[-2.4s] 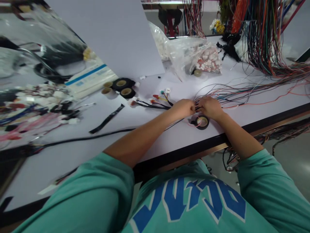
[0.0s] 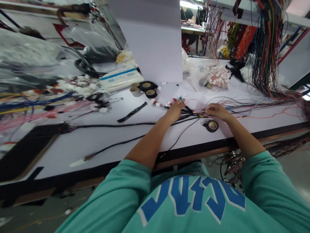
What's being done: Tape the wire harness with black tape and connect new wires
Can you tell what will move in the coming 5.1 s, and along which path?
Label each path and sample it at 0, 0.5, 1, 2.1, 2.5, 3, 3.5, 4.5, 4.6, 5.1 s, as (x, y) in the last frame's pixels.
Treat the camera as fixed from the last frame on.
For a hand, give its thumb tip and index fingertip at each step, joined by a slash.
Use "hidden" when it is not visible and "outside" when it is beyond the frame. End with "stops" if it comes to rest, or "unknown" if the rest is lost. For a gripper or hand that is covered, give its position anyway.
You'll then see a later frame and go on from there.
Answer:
branched wire harness: (199, 115) (199, 114) (199, 114) (183, 118) (179, 118) (181, 118) (181, 117) (183, 116) (184, 117) (187, 117)
black plastic connector: hidden hidden hidden hidden (165, 116) (164, 115) (165, 115) (170, 118) (170, 116) (155, 106)
left hand: (179, 111)/(186, 107) (179, 111)/(186, 108) (178, 111)/(186, 108) (169, 100)/(171, 106) (168, 120)/(171, 115) (162, 112)/(159, 98) (164, 114)/(168, 112) (170, 116)/(172, 115) (169, 115)/(171, 113) (155, 104)/(156, 102)
right hand: (205, 113)/(206, 113) (211, 107)/(214, 110) (229, 99)/(233, 105) (174, 111)/(175, 115) (176, 114)/(174, 115) (178, 117)/(177, 122) (177, 115)/(179, 122) (177, 117)/(178, 122) (174, 117)/(174, 120) (181, 113)/(182, 115)

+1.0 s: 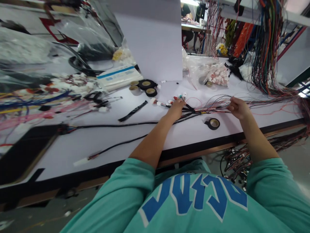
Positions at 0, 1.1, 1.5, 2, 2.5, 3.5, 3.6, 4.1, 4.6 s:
branched wire harness: (200, 113) (185, 117) (182, 116) (183, 117) (184, 116) (185, 115) (186, 115) (188, 115) (194, 113)
black plastic connector: hidden hidden (166, 115) (167, 114) (167, 114) (172, 116) (172, 114) (156, 105) (139, 101)
left hand: (178, 110)/(186, 106) (171, 99)/(173, 105) (170, 118)/(173, 114) (164, 110)/(160, 96) (167, 112)/(170, 110) (173, 115)/(174, 114) (171, 113)/(173, 112) (157, 103)/(157, 100) (139, 101)/(137, 98)
right hand: (230, 97)/(233, 103) (178, 109)/(178, 114) (179, 112)/(177, 113) (180, 115)/(179, 120) (179, 113)/(181, 120) (179, 116)/(180, 121) (176, 115)/(176, 118) (182, 112)/(183, 114) (189, 106)/(185, 108)

